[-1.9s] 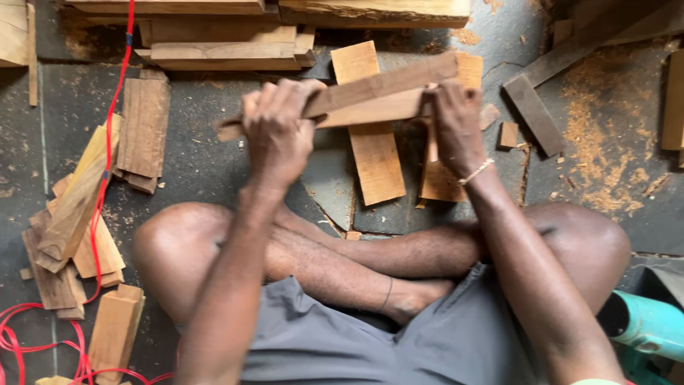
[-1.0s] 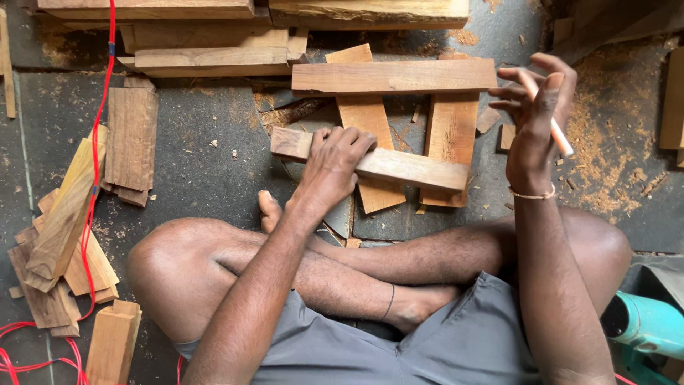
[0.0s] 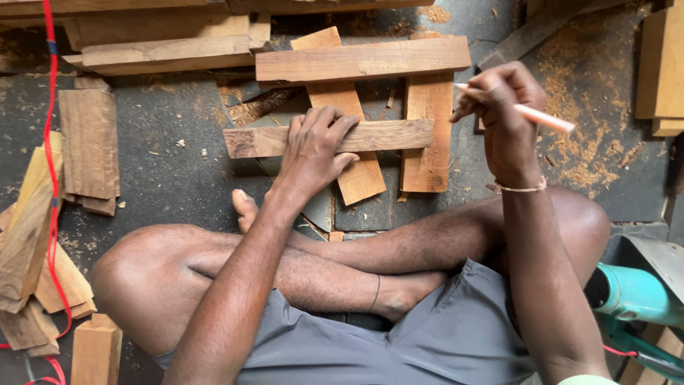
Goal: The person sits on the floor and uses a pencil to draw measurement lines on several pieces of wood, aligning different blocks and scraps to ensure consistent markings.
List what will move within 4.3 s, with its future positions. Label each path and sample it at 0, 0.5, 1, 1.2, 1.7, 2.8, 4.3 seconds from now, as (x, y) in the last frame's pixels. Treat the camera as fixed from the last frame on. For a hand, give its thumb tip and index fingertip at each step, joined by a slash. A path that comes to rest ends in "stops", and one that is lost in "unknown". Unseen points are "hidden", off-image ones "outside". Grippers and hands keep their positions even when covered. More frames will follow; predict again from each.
peach-colored pencil: (515, 108) (458, 140) (454, 151) (453, 152) (451, 152) (452, 152) (457, 154)
right hand: (486, 77)/(475, 86) (416, 148)/(418, 138) (414, 148)/(423, 145) (414, 149)/(423, 146) (414, 149)/(421, 147) (415, 149)/(422, 146) (417, 139)/(429, 139)

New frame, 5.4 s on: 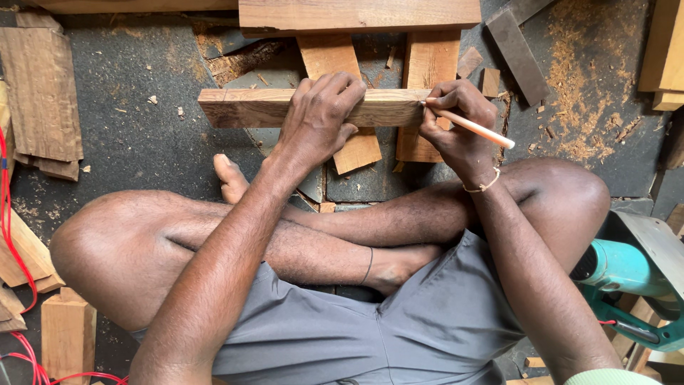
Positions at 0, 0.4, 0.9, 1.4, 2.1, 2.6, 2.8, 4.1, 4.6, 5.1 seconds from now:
dark-grained wooden strip: (317, 108) (317, 108) (319, 108) (322, 106) (414, 104) (416, 104) (416, 104) (416, 104) (416, 104) (421, 107)
peach-colored pencil: (467, 124) (468, 125) (482, 120) (507, 113) (383, 112) (382, 123) (379, 125) (379, 125) (380, 124) (401, 118)
left hand: (357, 131)/(361, 94) (358, 131)/(361, 95) (359, 129)/(362, 91) (246, 122)/(226, 74) (319, 129)/(307, 94) (316, 124)/(305, 92) (316, 125)/(306, 91) (315, 123)/(306, 91) (317, 124)/(307, 89) (321, 119)/(314, 94)
right hand: (423, 108)/(438, 108) (423, 108)/(437, 108) (433, 98)/(442, 101) (459, 89)/(470, 91) (343, 121)/(346, 116) (344, 125)/(352, 124) (339, 123)/(350, 122) (339, 125)/(350, 124) (340, 123)/(350, 122) (356, 106)/(366, 109)

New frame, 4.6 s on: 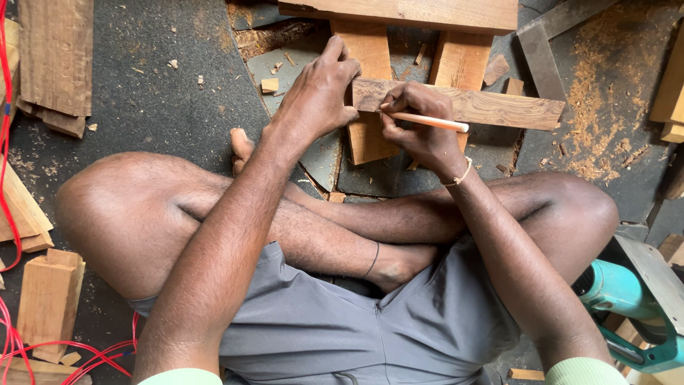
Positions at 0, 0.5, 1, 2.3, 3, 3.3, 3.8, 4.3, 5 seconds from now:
dark-grained wooden strip: (458, 105) (461, 108) (461, 113) (461, 112) (462, 112) (461, 112) (462, 108) (456, 89) (443, 108)
peach-colored pencil: (424, 120) (448, 115) (423, 129) (421, 122) (420, 121) (419, 122) (499, 107) (478, 96) (415, 132)
left hand: (354, 113)/(350, 77) (357, 109)/(355, 83) (357, 115)/(360, 88) (358, 117)/(363, 87) (358, 116)/(364, 85) (358, 117)/(363, 86) (355, 116)/(362, 81) (340, 86)/(344, 69) (340, 101)/(349, 79)
right hand: (383, 114)/(395, 114) (402, 99)/(415, 102) (385, 108)/(401, 110) (382, 102)/(397, 102) (382, 102)/(398, 102) (382, 102)/(398, 103) (452, 78)/(448, 68) (455, 96)/(462, 91) (381, 116)/(379, 117)

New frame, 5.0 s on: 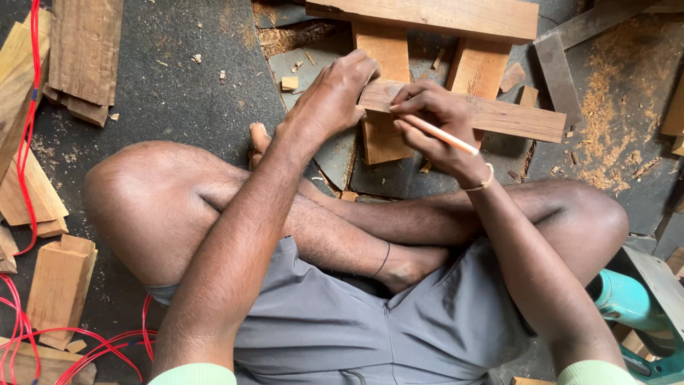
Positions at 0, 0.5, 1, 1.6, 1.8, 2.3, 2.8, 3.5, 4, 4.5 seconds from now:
peach-colored pencil: (436, 132) (430, 120) (428, 121) (427, 121) (427, 122) (427, 122) (428, 122) (434, 125) (431, 120) (431, 120)
right hand: (403, 116)/(402, 116) (392, 112)/(402, 112) (390, 112)/(397, 112) (390, 114)/(398, 112) (390, 114)/(399, 112) (389, 113)/(399, 112) (391, 116)/(400, 114) (398, 107)/(411, 108) (396, 102)/(408, 104) (396, 102)/(408, 103)

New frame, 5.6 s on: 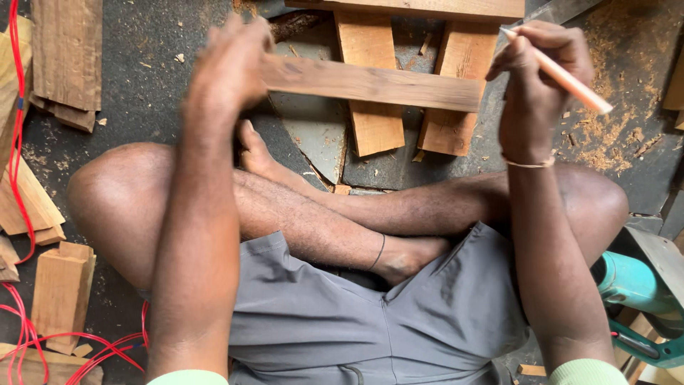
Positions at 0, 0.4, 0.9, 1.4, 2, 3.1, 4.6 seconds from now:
dark-grained wooden strip: (363, 83) (362, 80) (330, 63) (321, 64) (310, 54) (309, 65) (310, 65)
peach-colored pencil: (557, 71) (526, 102) (479, 96) (472, 95) (463, 105) (458, 104) (457, 107)
left hand: (261, 79)/(270, 37) (401, 103)/(422, 70) (365, 86)/(386, 67) (352, 74)/(372, 59) (383, 97)/(396, 66) (388, 98)/(399, 61) (390, 99)/(398, 62)
right hand: (515, 38)/(518, 39) (471, 108)/(475, 98) (430, 103)/(438, 97) (424, 97)/(435, 96) (413, 104)/(424, 103) stops

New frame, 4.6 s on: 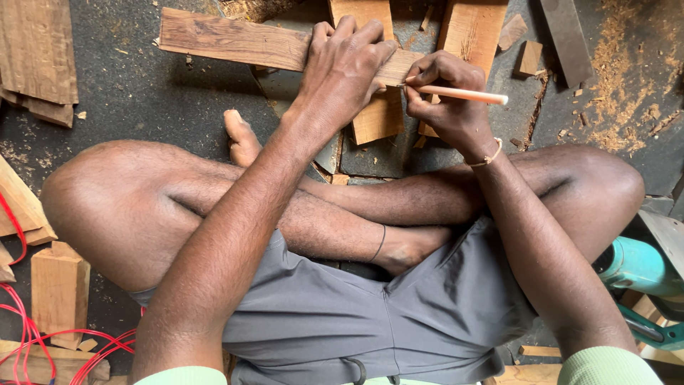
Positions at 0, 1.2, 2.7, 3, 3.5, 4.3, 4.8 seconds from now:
dark-grained wooden strip: (293, 50) (293, 58) (286, 60) (287, 60) (286, 60) (286, 63) (319, 89)
peach-colored pencil: (454, 93) (470, 92) (450, 96) (450, 97) (449, 97) (500, 91) (612, 76)
left hand: (382, 85)/(390, 45) (379, 79)/(386, 49) (370, 84)/(384, 59) (370, 80)/(384, 58) (370, 79)/(384, 59) (363, 62)/(381, 61) (398, 109)/(395, 75)
right hand: (407, 88)/(421, 90) (417, 80)/(427, 82) (403, 77)/(421, 80) (403, 76)/(420, 79) (403, 77)/(420, 80) (454, 56)/(464, 60) (637, 49)/(582, 64)

